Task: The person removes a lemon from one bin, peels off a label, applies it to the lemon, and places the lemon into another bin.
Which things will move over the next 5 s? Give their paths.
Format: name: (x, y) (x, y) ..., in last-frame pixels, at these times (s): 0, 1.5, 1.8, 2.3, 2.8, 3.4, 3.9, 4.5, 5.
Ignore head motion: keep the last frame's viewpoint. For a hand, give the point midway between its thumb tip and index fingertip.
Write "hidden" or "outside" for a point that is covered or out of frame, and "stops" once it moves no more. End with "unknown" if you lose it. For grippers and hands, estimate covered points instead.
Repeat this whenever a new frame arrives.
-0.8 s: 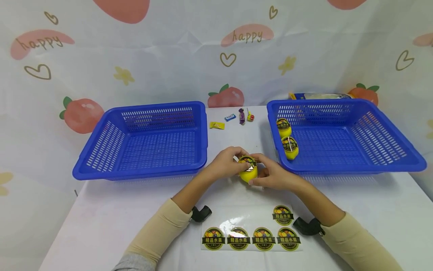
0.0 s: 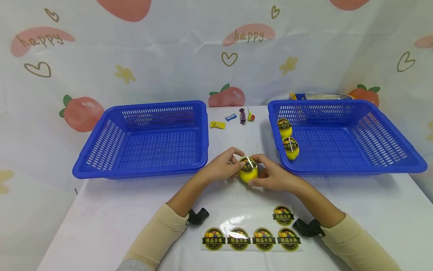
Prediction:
round black and gold fruit label: (248, 165) (250, 170) (251, 170) (251, 169) (252, 170) stops
left hand: (243, 161) (244, 171) (243, 171) (240, 171) (239, 161) (210, 144) (210, 145) unknown
right hand: (247, 172) (252, 165) (253, 164) (254, 172) (248, 177) (248, 174) stops

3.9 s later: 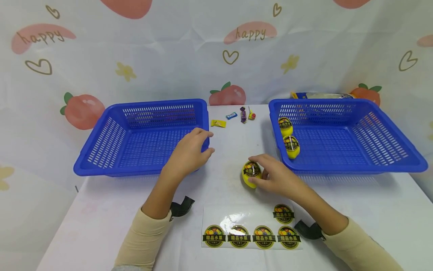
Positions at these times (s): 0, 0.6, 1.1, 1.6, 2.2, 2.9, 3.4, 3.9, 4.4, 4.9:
yellow lemon: (252, 175) (251, 177) (251, 176) (250, 176) (250, 175) (251, 176) (250, 178) (270, 156) (314, 136) (312, 149)
round black and gold fruit label: (252, 170) (252, 172) (251, 171) (249, 171) (249, 170) (251, 171) (250, 173) (273, 151) (316, 132) (313, 144)
right hand: (248, 171) (246, 174) (245, 172) (246, 173) (247, 178) (249, 180) (248, 182) (269, 159) (312, 137) (310, 148)

